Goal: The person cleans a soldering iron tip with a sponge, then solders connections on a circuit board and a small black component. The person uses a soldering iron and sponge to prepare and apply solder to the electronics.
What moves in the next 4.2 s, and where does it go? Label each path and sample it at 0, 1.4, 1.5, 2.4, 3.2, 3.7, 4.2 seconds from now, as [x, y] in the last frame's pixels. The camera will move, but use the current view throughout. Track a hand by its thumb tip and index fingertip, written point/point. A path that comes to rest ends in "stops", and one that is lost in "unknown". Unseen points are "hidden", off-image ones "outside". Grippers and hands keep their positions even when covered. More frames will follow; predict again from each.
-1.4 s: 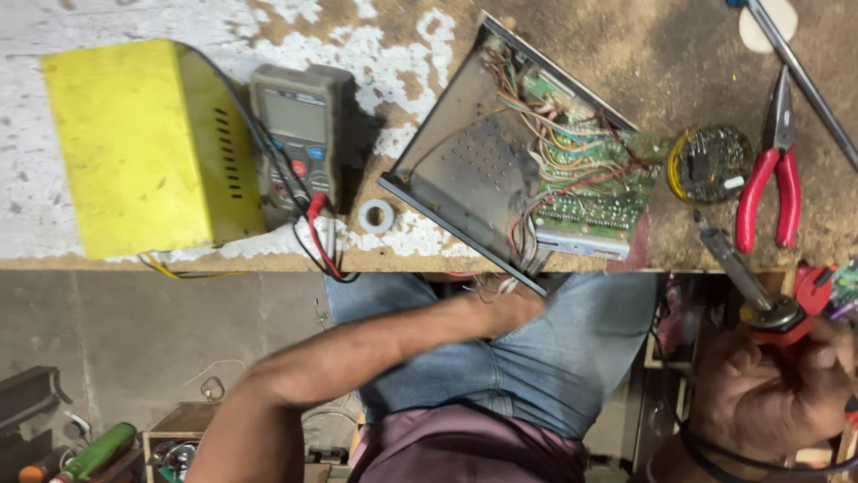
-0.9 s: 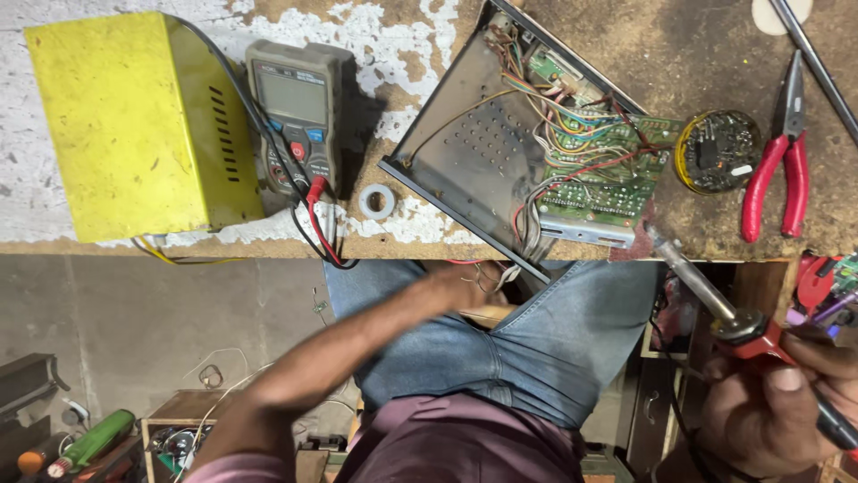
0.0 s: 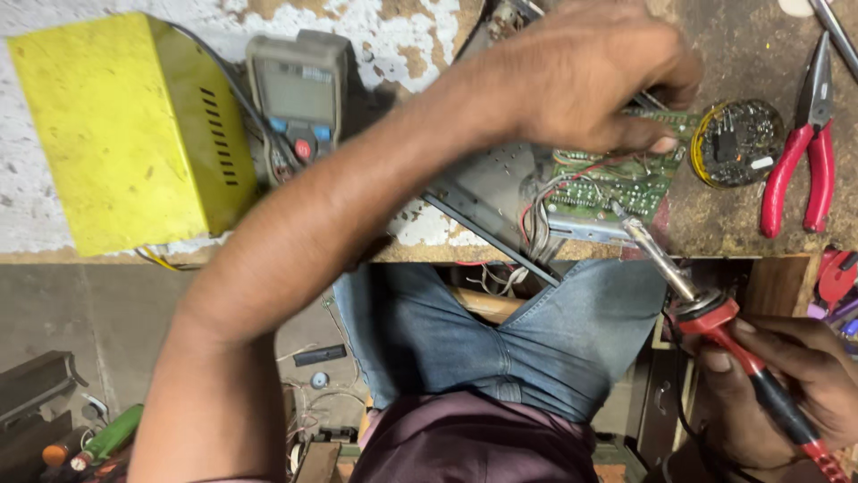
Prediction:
red and black soldering iron: [706, 314] [675, 295] [671, 290] [673, 327] [656, 306] [646, 277] [637, 284]
green circuit board: [617, 177] [597, 170] [594, 168] [575, 159] [586, 148] [597, 165] [594, 170]
left hand: [673, 148]/[674, 98] [652, 135]/[658, 94] [651, 137]/[656, 98] [650, 158]/[648, 116] [656, 129]/[644, 96] [652, 108]/[643, 68] [647, 103]/[635, 64]
right hand: [722, 339]/[732, 336] [655, 326]/[697, 306] [650, 329]/[692, 308] [658, 362]/[692, 345] [634, 337]/[667, 322] [625, 311]/[658, 296] [623, 307]/[645, 293]

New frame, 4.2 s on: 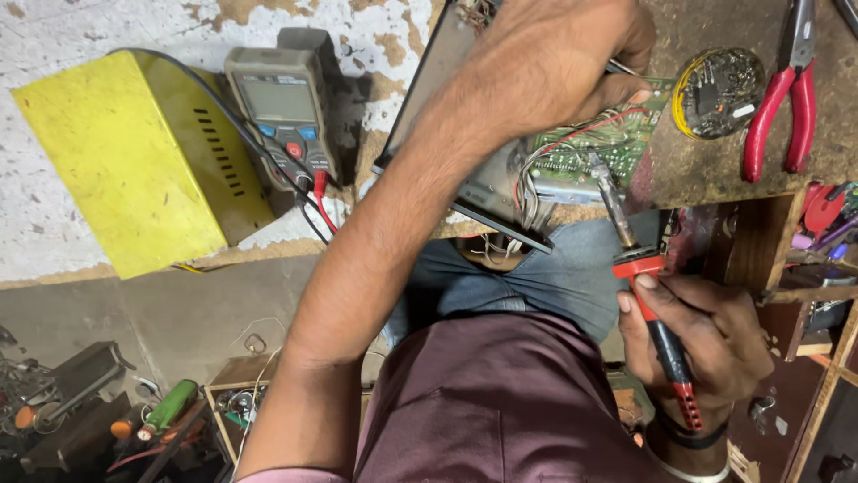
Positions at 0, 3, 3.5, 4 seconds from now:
red and black soldering iron: [639, 266] [683, 253] [689, 249] [694, 249]
left hand: [645, 87]/[631, 48] [596, 110]/[588, 96] [592, 105]/[591, 98] [593, 122]/[601, 77]
right hand: [626, 288]/[647, 276] [673, 292]/[693, 278] [679, 288]/[693, 270] [698, 283]/[708, 265]

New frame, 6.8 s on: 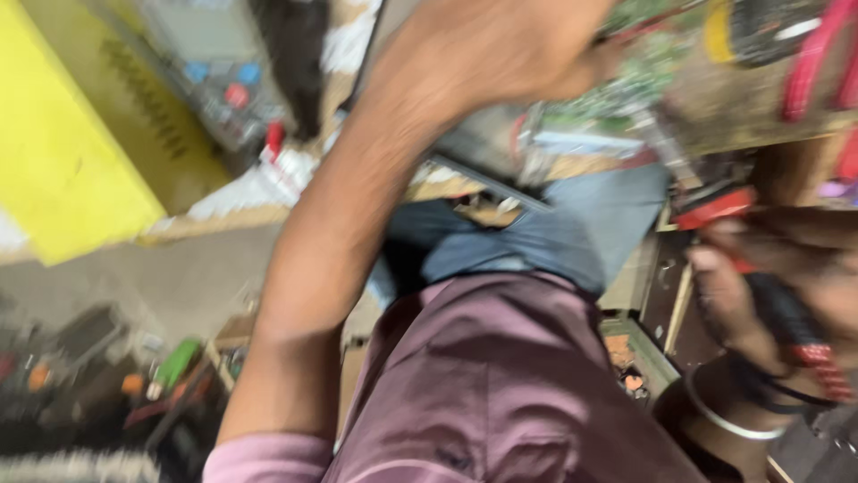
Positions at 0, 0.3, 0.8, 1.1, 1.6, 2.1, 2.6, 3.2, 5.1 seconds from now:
red and black soldering iron: [712, 208] [809, 215] [803, 237] [761, 219] [758, 216] [753, 219] [738, 225] [723, 226] [730, 221]
green circuit board: [610, 83] [743, 63] [717, 82] [670, 74] [672, 76] [660, 78] [654, 83] [640, 79] hidden
left hand: [613, 49]/[619, 1] [699, 51]/outside [692, 67]/outside [650, 68]/outside [646, 70]/outside [639, 67]/outside [638, 61]/outside [625, 62]/outside unknown
right hand: [701, 256]/[717, 231] [786, 276]/[835, 255] [764, 290]/[816, 268] [743, 266]/[790, 235] [734, 268]/[781, 237] [733, 264]/[779, 244] [721, 268]/[756, 248] [704, 263]/[736, 247] [727, 266]/[759, 234]

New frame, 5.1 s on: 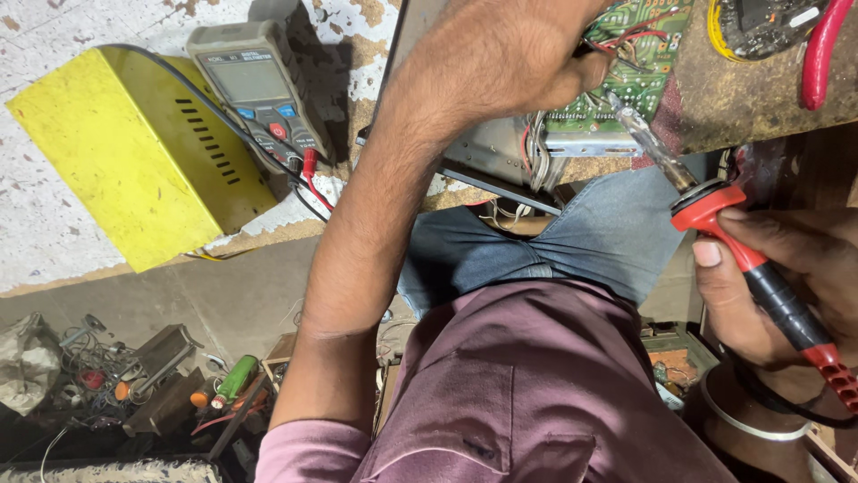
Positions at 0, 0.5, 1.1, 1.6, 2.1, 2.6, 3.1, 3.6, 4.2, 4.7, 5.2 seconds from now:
red and black soldering iron: [706, 205] [701, 202] [699, 204] [677, 217] [658, 220] [663, 220] [658, 215] outside outside outside hidden
green circuit board: hidden hidden [614, 76] [608, 82] [620, 78] [617, 76] [620, 71] [634, 79] [683, 130] [648, 155] [605, 131]
right hand: [709, 249]/[736, 215] [697, 252]/[708, 214] [693, 254]/[708, 225] [667, 251]/[686, 232] [636, 247]/[662, 240] [646, 251]/[665, 242] [643, 244]/[658, 233] outside outside outside outside

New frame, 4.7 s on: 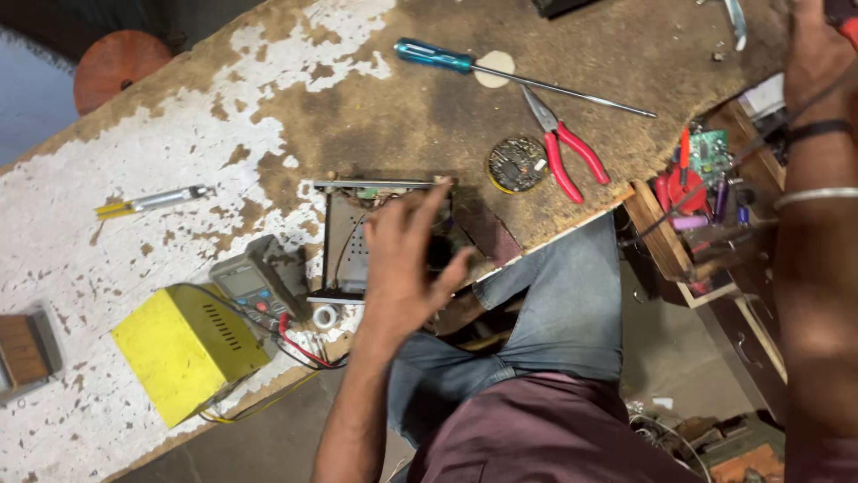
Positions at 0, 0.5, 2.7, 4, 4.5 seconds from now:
green circuit board: [426, 252] [409, 248] [364, 225] [399, 251] [408, 242]
orange-handled cutter: [685, 150] [685, 150] hidden [648, 198] [657, 185]
left hand: [464, 254]/[437, 184] [373, 258]/[371, 219] [361, 280]/[318, 254] [480, 325]/[445, 283] [457, 285]/[360, 245]
right hand: outside [841, 82]/[820, 87] [687, 204]/[682, 196] [674, 219]/[671, 209] [681, 208]/[676, 202]

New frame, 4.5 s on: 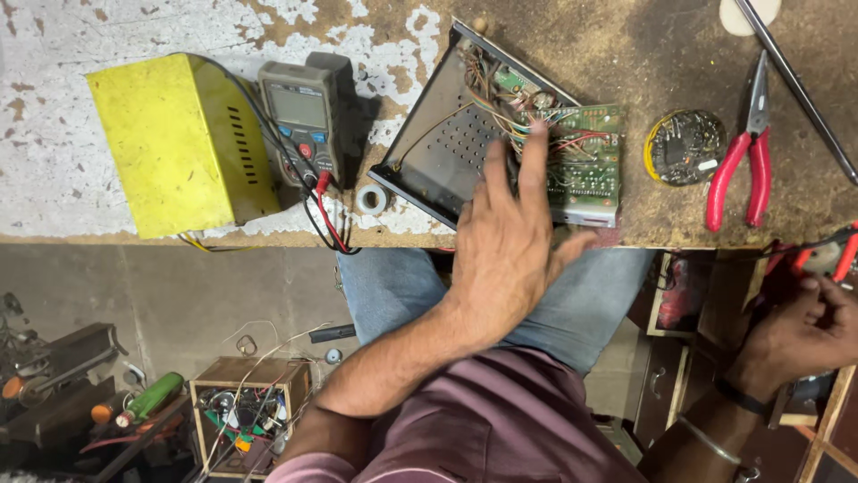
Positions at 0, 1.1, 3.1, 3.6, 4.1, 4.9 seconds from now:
green circuit board: [579, 164] [578, 174] [501, 158] [497, 151] [489, 160] [486, 161]
left hand: [587, 242]/[528, 132] [564, 245]/[533, 135] [478, 226]/[446, 141] [468, 222]/[448, 138] [479, 218]/[451, 143] [483, 225]/[458, 141]

